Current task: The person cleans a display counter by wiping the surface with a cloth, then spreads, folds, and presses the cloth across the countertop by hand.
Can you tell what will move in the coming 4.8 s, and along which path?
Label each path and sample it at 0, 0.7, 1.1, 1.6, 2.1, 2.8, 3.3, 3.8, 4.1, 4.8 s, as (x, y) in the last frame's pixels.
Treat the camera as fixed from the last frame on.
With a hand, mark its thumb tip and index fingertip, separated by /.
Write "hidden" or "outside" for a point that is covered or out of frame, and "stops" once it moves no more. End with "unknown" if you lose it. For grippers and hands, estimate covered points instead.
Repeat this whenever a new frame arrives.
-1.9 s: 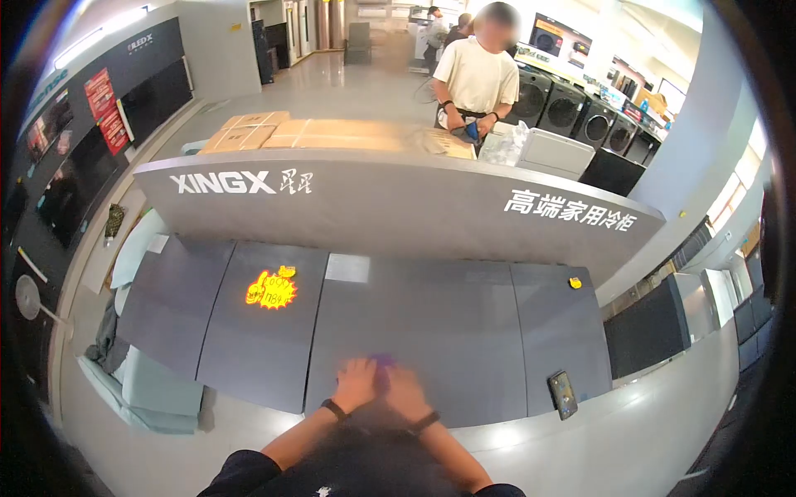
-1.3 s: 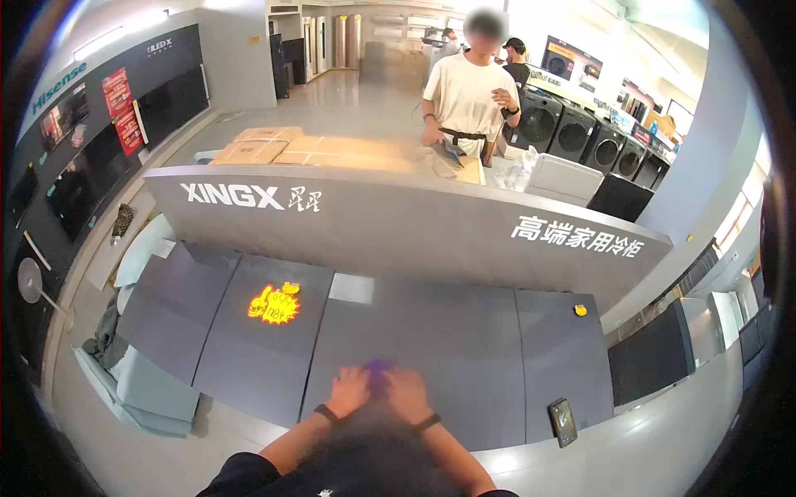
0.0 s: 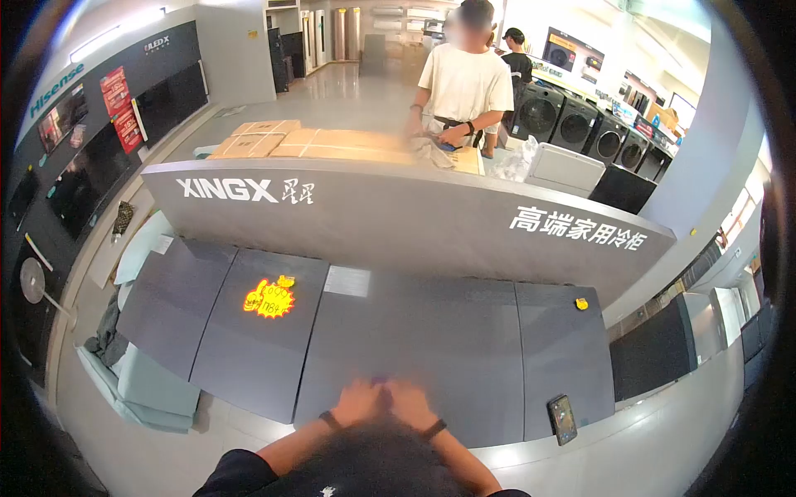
purple cloth: (382, 389) (391, 395) (391, 394) (392, 393) (389, 384) (402, 368) (398, 366) (395, 386) (400, 358) (403, 366)
left hand: (381, 411)/(383, 384) (384, 407)/(384, 385) (382, 400)/(383, 376) (379, 404)/(383, 379) (387, 405)/(389, 383) (392, 385)/(397, 363) (389, 379)/(394, 360) (385, 400)/(389, 382) (392, 373)/(397, 357) (391, 381)/(397, 365)
right hand: (394, 398)/(388, 385) (656, 360)/(682, 342) (635, 341)/(657, 329) (539, 425)/(568, 425) (396, 392)/(404, 373) (408, 380)/(412, 373) (407, 372)/(408, 366) (405, 394)/(406, 387) (408, 366)/(408, 360) (409, 377)/(412, 371)

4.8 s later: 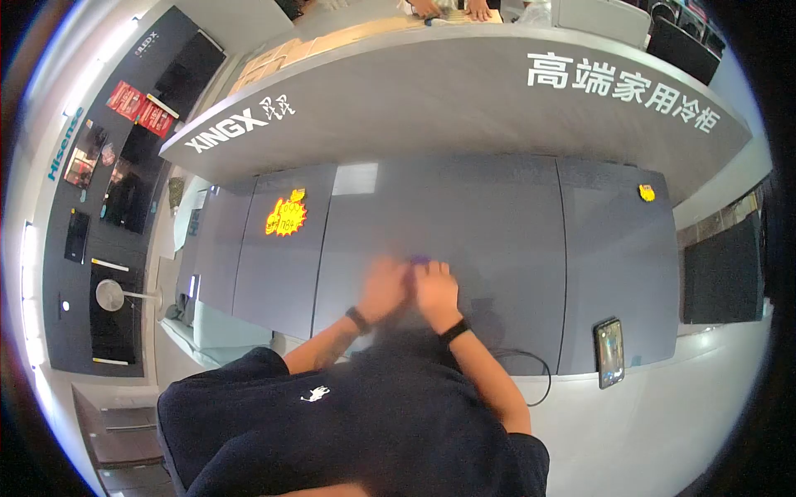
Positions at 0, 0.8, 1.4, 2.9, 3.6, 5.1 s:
purple cloth: (413, 270) (397, 289) (382, 290) (361, 260) (370, 272) (374, 274)
left hand: (402, 288)/(407, 268) (392, 301)/(392, 283) (378, 308)/(377, 287) (359, 278)/(345, 253) (365, 293)/(352, 266) (366, 297)/(358, 271)
right hand: (418, 284)/(421, 276) (404, 299)/(406, 288) (387, 301)/(387, 288) (371, 280)/(363, 261) (384, 291)/(376, 272) (385, 288)/(376, 272)

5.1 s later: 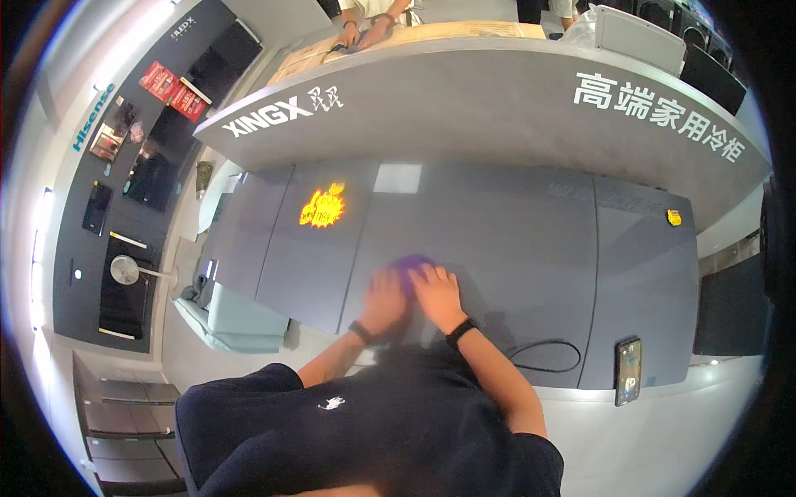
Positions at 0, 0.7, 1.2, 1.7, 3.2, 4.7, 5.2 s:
purple cloth: (410, 273) (390, 264) (389, 263) (397, 284) (412, 293) (407, 275) (420, 287)
left hand: (399, 297)/(394, 270) (382, 284)/(373, 262) (378, 281)/(368, 258) (384, 302)/(376, 281) (399, 315)/(391, 289) (390, 292)/(391, 263) (405, 306)/(408, 276)
right hand: (421, 288)/(414, 272) (408, 276)/(402, 263) (407, 274)/(402, 262) (410, 294)/(407, 283) (425, 307)/(417, 294) (419, 295)/(414, 283) (429, 308)/(428, 290)

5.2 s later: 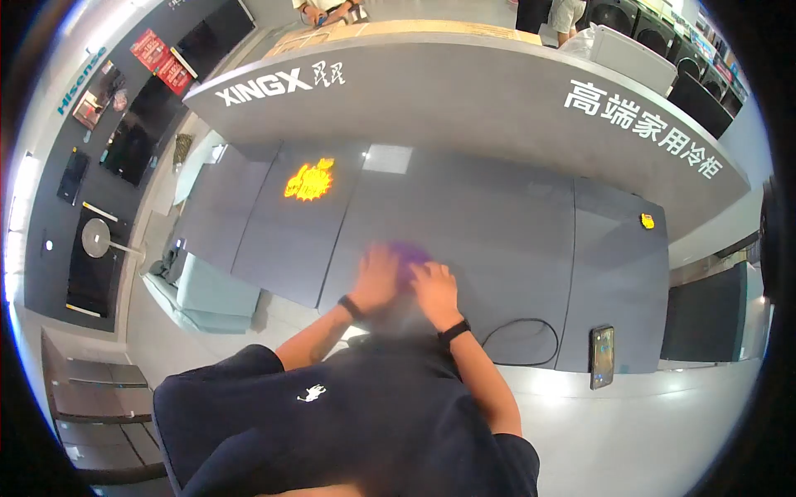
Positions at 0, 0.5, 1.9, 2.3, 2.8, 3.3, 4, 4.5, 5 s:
purple cloth: (405, 262) (420, 287) (441, 269) (386, 253) (363, 246) (335, 248) (333, 249) (361, 250) (371, 258)
left hand: (389, 281)/(394, 252) (403, 297)/(414, 276) (411, 284)/(424, 260) (369, 267)/(374, 241) (352, 263)/(353, 237) (330, 265)/(328, 241) (331, 268)/(328, 244) (345, 272)/(349, 245) (365, 280)/(368, 251)
right hand: (414, 283)/(414, 265) (414, 316)/(423, 300) (439, 296)/(439, 280) (392, 273)/(395, 257) (369, 267)/(370, 250) (346, 267)/(344, 252) (343, 269)/(341, 254) (368, 274)/(366, 258) (383, 285)/(381, 270)

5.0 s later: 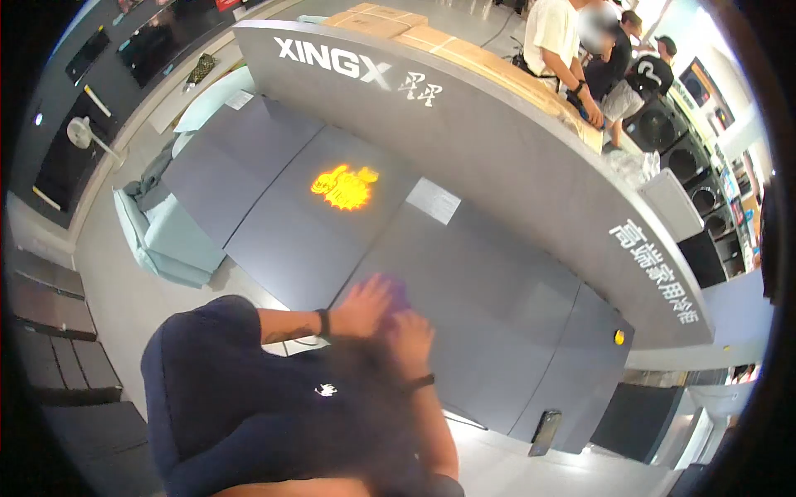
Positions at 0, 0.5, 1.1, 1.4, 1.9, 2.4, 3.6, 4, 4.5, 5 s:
purple cloth: (391, 299) (372, 299) (376, 292) (404, 285) (420, 299) (430, 314) (433, 306) (416, 332) (423, 320) (428, 318)
left hand: (377, 318)/(389, 292) (352, 310)/(362, 281) (358, 305)/(369, 275) (388, 300)/(400, 270) (401, 317)/(409, 290) (407, 327)/(410, 315) (412, 321)/(421, 298) (388, 343)/(399, 323) (399, 331)/(411, 309) (408, 328)/(416, 310)
right hand: (395, 330)/(398, 316) (385, 320)/(386, 305) (390, 313)/(393, 302) (412, 310)/(416, 300) (426, 323)/(427, 311) (430, 336)/(432, 324) (427, 330)/(431, 317) (414, 353)/(418, 342) (417, 344)/(421, 333) (424, 338)/(429, 328)

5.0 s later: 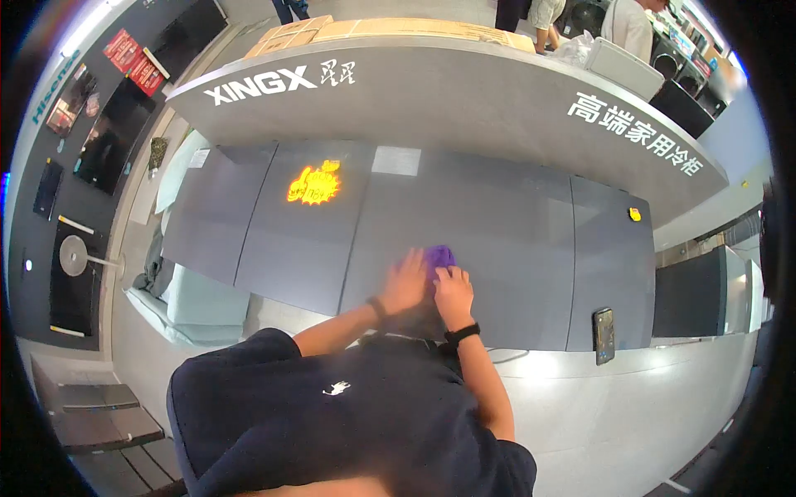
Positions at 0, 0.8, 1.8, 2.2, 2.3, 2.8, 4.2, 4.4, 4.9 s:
purple cloth: (434, 265) (443, 265) (451, 266) (455, 273) (456, 261) (524, 301) (427, 287) (436, 292) (554, 311)
left hand: (420, 282)/(421, 262) (426, 285)/(426, 260) (436, 288)/(434, 267) (440, 291)/(439, 266) (442, 280)/(441, 257) (506, 312)/(515, 294) (411, 300)/(410, 276) (419, 315)/(423, 291) (532, 323)/(539, 307)
right hand: (438, 284)/(439, 273) (447, 286)/(448, 275) (456, 283)/(457, 271) (459, 284)/(462, 272) (459, 276)/(463, 262) (524, 315)/(537, 304) (438, 302)/(441, 278) (442, 310)/(447, 285) (553, 322)/(585, 313)

